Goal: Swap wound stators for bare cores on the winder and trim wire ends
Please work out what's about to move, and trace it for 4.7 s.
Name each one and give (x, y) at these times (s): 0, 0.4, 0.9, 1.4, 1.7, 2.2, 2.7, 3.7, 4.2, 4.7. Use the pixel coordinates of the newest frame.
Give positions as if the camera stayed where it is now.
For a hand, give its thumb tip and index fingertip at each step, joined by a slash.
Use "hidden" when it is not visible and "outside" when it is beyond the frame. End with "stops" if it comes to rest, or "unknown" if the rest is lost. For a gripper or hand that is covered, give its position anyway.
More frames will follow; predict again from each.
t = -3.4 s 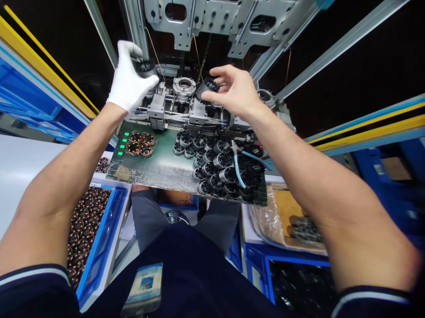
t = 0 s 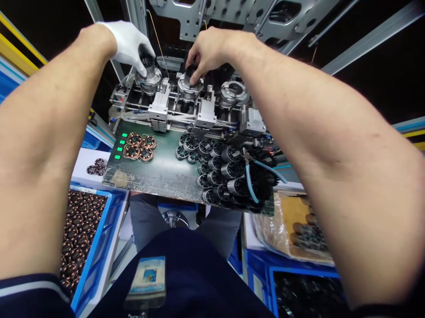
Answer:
bare stator core, silver with black ends: hidden (147, 62) (148, 62) (149, 61) (155, 76) (147, 69) stops
bare stator core, silver with black ends: (193, 72) (187, 82) (187, 83) (188, 82) (188, 83) (188, 78) stops
bare stator core, silver with black ends: (191, 143) (191, 143) (191, 143) (191, 143) (191, 143) (191, 143) (193, 135) (230, 82) (209, 101) (260, 134)
bare stator core, silver with black ends: (207, 146) (207, 146) (207, 146) (207, 146) (207, 146) (202, 135) (222, 128) (296, 96) (262, 110) (307, 147)
right hand: (187, 86)/(187, 70) (177, 109)/(179, 75) (176, 106)/(179, 72) (178, 112)/(176, 74) (181, 107)/(179, 71) (196, 144)/(197, 130) (224, 140)/(223, 118) (300, 102)/(305, 79) (260, 119)/(268, 99) (358, 197)/(343, 134)

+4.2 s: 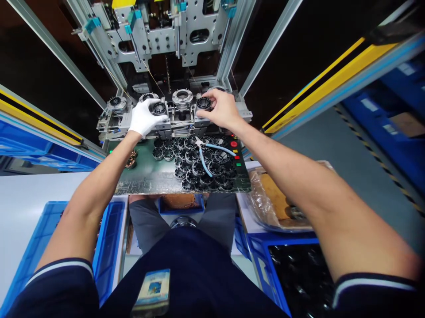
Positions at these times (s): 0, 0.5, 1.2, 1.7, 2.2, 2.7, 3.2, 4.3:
bare stator core, silver with black ends: (158, 110) (170, 122) (163, 157) (159, 156) (172, 87) (182, 84) (184, 85) (186, 86)
bare stator core, silver with black ends: (204, 105) (202, 122) (199, 153) (195, 149) (223, 71) (224, 80) (222, 80) (218, 92)
left hand: (167, 114)/(160, 99) (172, 127)/(166, 107) (167, 172)/(169, 136) (164, 171)/(166, 138) (183, 104)/(180, 75) (182, 97)/(183, 80) (189, 99)/(187, 82) (196, 99)/(187, 81)
right hand: (197, 112)/(201, 96) (196, 139)/(202, 109) (194, 187)/(197, 140) (191, 169)/(194, 135) (213, 87)/(222, 63) (216, 95)/(218, 79) (217, 95)/(217, 80) (212, 107)/(211, 83)

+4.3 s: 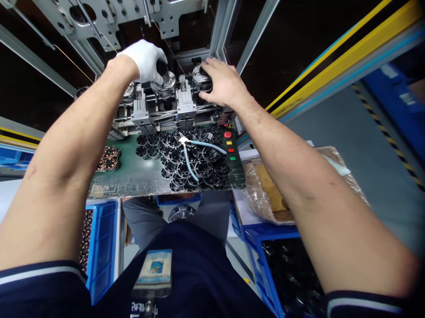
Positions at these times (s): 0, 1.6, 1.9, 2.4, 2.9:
bare stator core, silver with black ends: (161, 71) (158, 83) stops
left hand: (174, 88)/(164, 64) (95, 111)/(96, 86) (124, 110)/(125, 85) (124, 194)/(127, 186) (127, 192)/(130, 185)
right hand: (196, 96)/(193, 64) (176, 85)/(172, 53) (157, 104)/(150, 76) (238, 172)/(236, 162) (235, 170)/(231, 158)

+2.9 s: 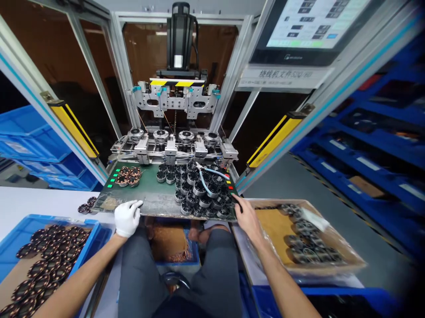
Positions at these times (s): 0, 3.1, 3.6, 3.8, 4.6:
left hand: (137, 207)/(141, 202) (156, 219)/(156, 207) (158, 214)/(160, 206) (157, 214)/(159, 206) (163, 217)/(168, 210)
right hand: (235, 204)/(231, 195) (241, 238)/(249, 233) (239, 211)/(234, 206) stops

